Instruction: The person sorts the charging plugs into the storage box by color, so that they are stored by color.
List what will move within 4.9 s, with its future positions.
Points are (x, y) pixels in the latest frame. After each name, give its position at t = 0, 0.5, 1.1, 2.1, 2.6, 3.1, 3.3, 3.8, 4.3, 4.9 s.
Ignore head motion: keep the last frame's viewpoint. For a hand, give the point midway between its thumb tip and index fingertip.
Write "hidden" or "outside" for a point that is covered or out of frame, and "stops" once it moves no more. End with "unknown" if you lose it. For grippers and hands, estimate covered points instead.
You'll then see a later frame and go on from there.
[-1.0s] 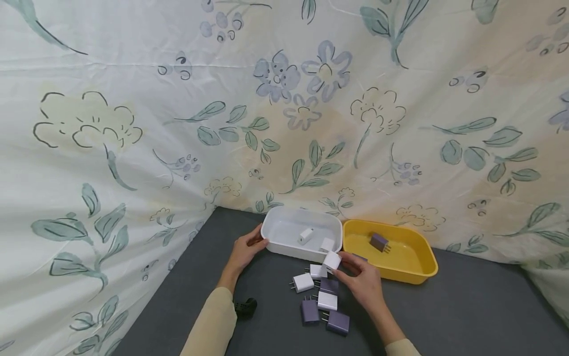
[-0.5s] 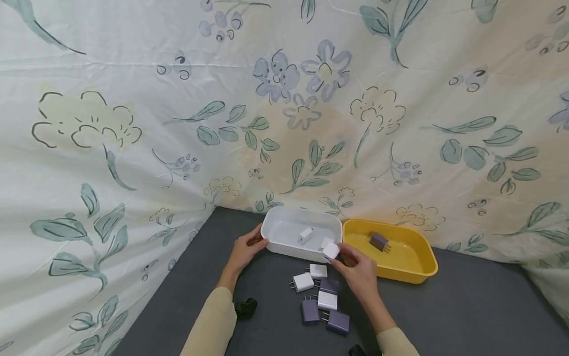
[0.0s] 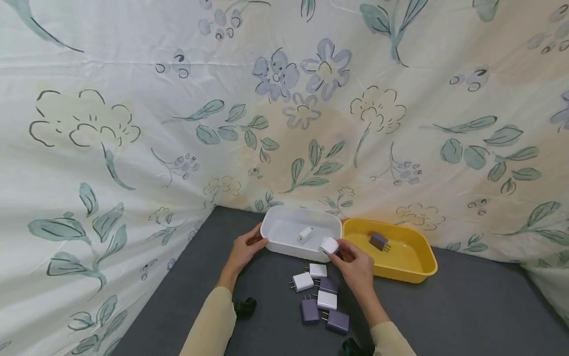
white charging plug: (329, 245) (327, 244) (323, 240) (313, 234) (303, 231) stops
right hand: (334, 248) (333, 246) (328, 243) (319, 237) (322, 234) (326, 237) (326, 238) (328, 245) (334, 252) (335, 264)

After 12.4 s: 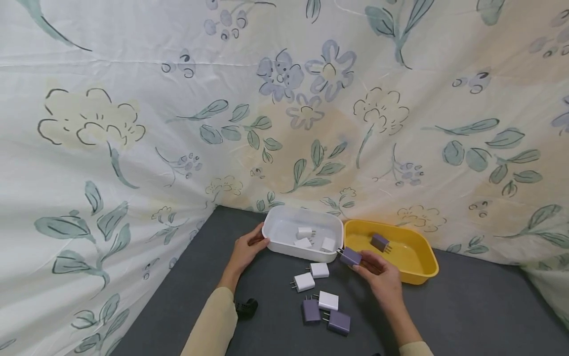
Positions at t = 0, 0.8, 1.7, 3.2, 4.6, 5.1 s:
purple charging plug: (350, 257) (364, 253) (371, 248) (374, 253) stops
right hand: (358, 260) (374, 255) (382, 249) (387, 245) (378, 256) (373, 261)

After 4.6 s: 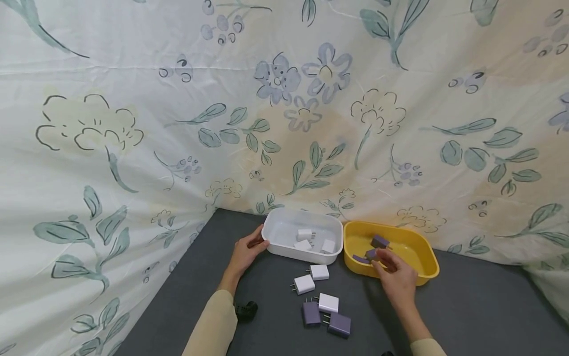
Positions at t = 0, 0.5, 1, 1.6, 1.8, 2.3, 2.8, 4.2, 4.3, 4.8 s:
right hand: (378, 257) (373, 262) (365, 269) (357, 275) (355, 277) (348, 284) (343, 289) (336, 302) stops

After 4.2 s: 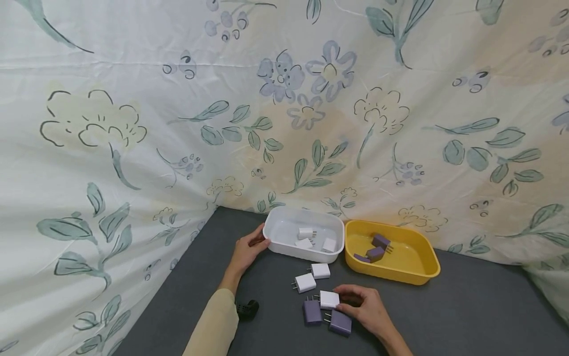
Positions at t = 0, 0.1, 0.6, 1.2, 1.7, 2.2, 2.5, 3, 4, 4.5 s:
white charging plug: (329, 300) (329, 299) (330, 299) (331, 298) (331, 296) (334, 288) (335, 285) (336, 276) (335, 259) (334, 249)
right hand: (337, 301) (337, 299) (337, 300) (338, 299) (340, 298) (344, 291) (345, 287) (346, 278) (345, 262) (345, 252)

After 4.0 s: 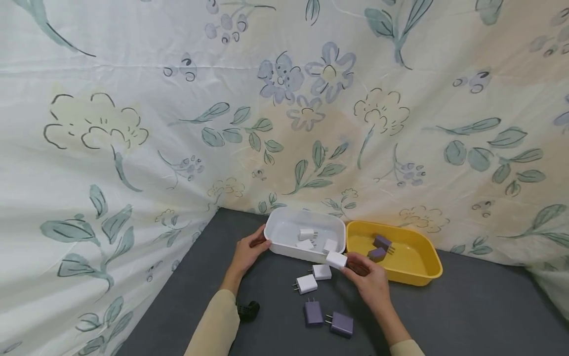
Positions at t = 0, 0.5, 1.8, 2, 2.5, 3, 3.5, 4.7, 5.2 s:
white charging plug: (336, 260) (335, 250) (326, 241) (325, 239) (323, 239) stops
right hand: (345, 263) (346, 253) (335, 244) (334, 242) (331, 242) (330, 241) (336, 243) (333, 255) (330, 263)

